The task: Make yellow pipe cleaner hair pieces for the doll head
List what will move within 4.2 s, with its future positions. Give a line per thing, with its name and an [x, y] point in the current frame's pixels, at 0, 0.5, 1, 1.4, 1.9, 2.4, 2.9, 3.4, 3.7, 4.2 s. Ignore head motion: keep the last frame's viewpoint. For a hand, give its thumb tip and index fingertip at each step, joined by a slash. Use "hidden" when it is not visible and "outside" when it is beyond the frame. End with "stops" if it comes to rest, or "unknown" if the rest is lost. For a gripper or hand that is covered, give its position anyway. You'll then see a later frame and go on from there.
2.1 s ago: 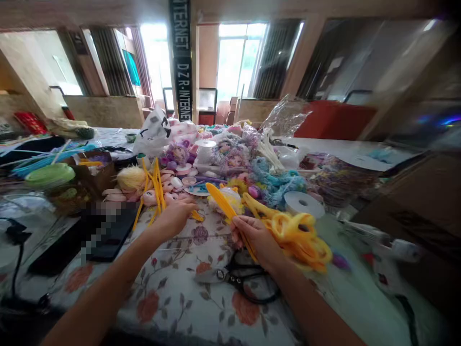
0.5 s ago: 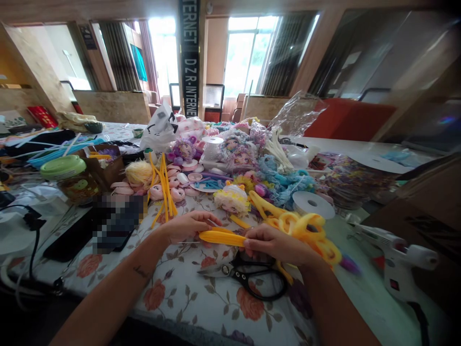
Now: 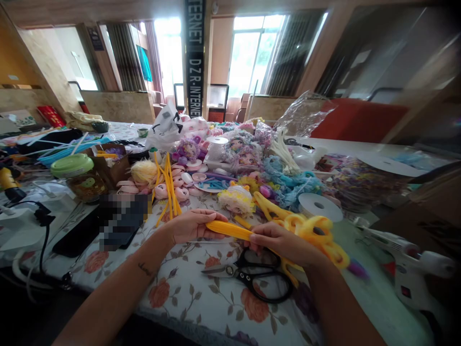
long folded yellow pipe cleaner piece: [229, 230] [229, 225] [230, 219] [231, 219] [230, 222] [227, 219] stops
short folded yellow pipe cleaner piece: [225, 227] [226, 223] [228, 218] [229, 217] [228, 220] [226, 218] stops
left hand: [218, 214]/[226, 220] [221, 221]/[227, 216] [226, 223]/[232, 213] [223, 220]/[230, 212] [221, 217]/[228, 213] [218, 216]/[225, 211] stops
right hand: [248, 237]/[254, 253] [245, 234]/[250, 249] [248, 226]/[260, 239] [252, 226]/[259, 239] [249, 227]/[254, 242] [247, 223]/[241, 224] [242, 224]/[238, 215] [244, 220]/[241, 215] [243, 220]/[240, 215] [243, 224]/[242, 222]

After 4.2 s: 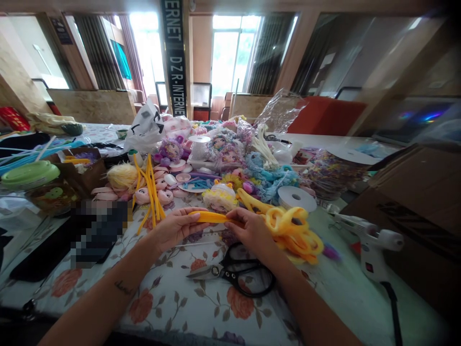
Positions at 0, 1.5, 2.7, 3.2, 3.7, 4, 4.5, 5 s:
long folded yellow pipe cleaner piece: [210, 217] [211, 212] [210, 225] [215, 226] [217, 230] [216, 230] [216, 231] [205, 229]
short folded yellow pipe cleaner piece: [209, 216] [209, 211] [208, 225] [214, 225] [216, 229] [215, 229] [215, 230] [196, 209]
left hand: [201, 215]/[207, 210] [204, 213]/[207, 204] [211, 227]/[205, 238] [208, 228]/[209, 227] [209, 231]/[212, 229] [211, 233]/[213, 231] [213, 235]/[213, 235] [197, 212]/[199, 210]
right hand: [227, 222]/[225, 220] [230, 214]/[225, 213] [222, 231]/[214, 224] [220, 228]/[215, 224] [221, 234]/[218, 235] [220, 231]/[219, 237] stops

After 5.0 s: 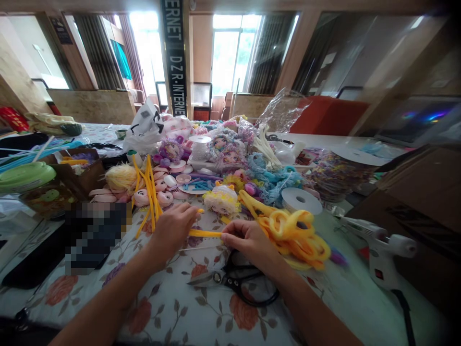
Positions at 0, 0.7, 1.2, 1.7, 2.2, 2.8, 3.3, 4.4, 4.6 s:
long folded yellow pipe cleaner piece: [207, 234] [218, 235] [216, 234] [216, 235] [215, 231] [207, 228] [213, 223] [205, 241] [204, 243]
short folded yellow pipe cleaner piece: [197, 211] [177, 217] stops
left hand: [198, 215]/[200, 213] [217, 237]/[212, 243] [215, 236]/[209, 244] [215, 238]/[209, 247] [213, 233]/[211, 244] [212, 225]/[215, 235] [211, 228]/[211, 241] [214, 228]/[218, 239] [214, 232]/[213, 244]
right hand: [221, 234]/[222, 240] [220, 237]/[221, 243] [219, 234]/[218, 238] [221, 235]/[219, 243] [221, 229]/[218, 233] [224, 227]/[215, 217] [220, 229]/[214, 232] [222, 229]/[221, 235] [224, 240]/[214, 237]

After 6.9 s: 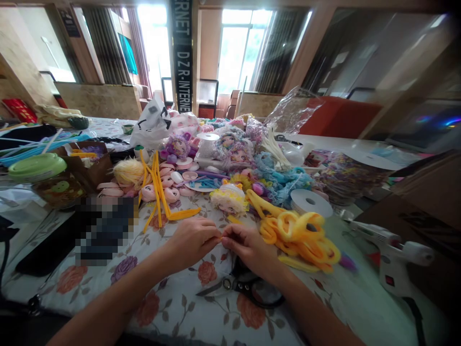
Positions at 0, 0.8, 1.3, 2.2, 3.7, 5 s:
long folded yellow pipe cleaner piece: [221, 235] [214, 235] [213, 214] [218, 213] [218, 211] [221, 237]
left hand: [221, 238]/[215, 246] [221, 238]/[212, 240] [209, 212]/[209, 214] [204, 203]/[205, 204] [209, 207]/[211, 206] [220, 237]/[221, 243]
right hand: [222, 239]/[223, 244] [223, 236]/[225, 244] [231, 221]/[233, 228] [235, 219]/[235, 227] [236, 217]/[237, 226] [228, 236]/[222, 241]

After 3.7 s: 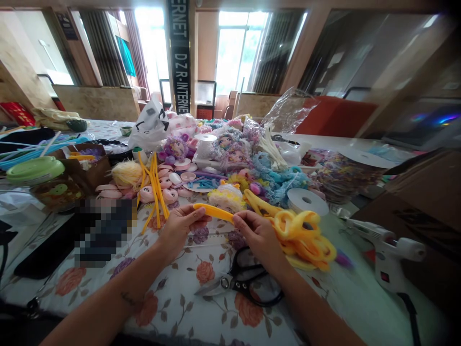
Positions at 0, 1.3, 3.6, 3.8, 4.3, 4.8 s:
long folded yellow pipe cleaner piece: [215, 211] [219, 236] [189, 235] [189, 236] [191, 249] [192, 249]
black-handled scissors: [238, 284] [238, 284] [234, 243] stops
left hand: [206, 208]/[208, 206] [217, 237]/[219, 242] [209, 214]/[209, 221] [208, 217]/[208, 222] [209, 226]/[206, 227] [213, 226]/[208, 229]
right hand: [232, 217]/[234, 225] [225, 235]/[220, 241] [220, 245]/[225, 250] [217, 246]/[226, 253] [217, 233]/[239, 267] [215, 237]/[237, 266]

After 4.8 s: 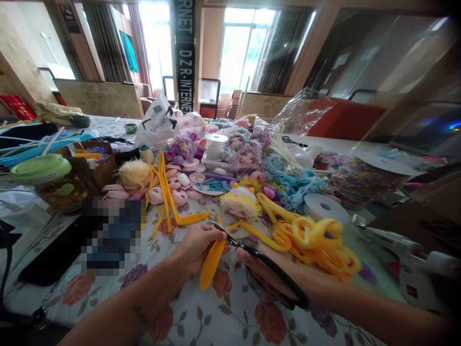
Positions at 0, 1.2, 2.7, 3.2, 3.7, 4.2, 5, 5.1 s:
long folded yellow pipe cleaner piece: [212, 261] [210, 240] [191, 236] [191, 236] [191, 236] [191, 236] [191, 236] hidden
black-handled scissors: [251, 255] [250, 268] stops
yellow pipe cleaner offcuts: [234, 226] [234, 226] [271, 219] [263, 220] [260, 221] [257, 222] [250, 228] [251, 229]
left hand: [230, 234]/[225, 238] [219, 216]/[216, 213] [241, 244]/[245, 242] [214, 211]/[216, 216] [218, 224]/[221, 228] [89, 136]/[89, 137] [203, 191]/[204, 189] [230, 215]/[231, 214]
right hand: [235, 247]/[259, 280] [254, 258]/[248, 245] [264, 209]/[265, 218] [260, 211]/[262, 219] [256, 212]/[258, 220] [251, 214]/[254, 224] [248, 221]/[244, 225] [250, 221]/[246, 225]

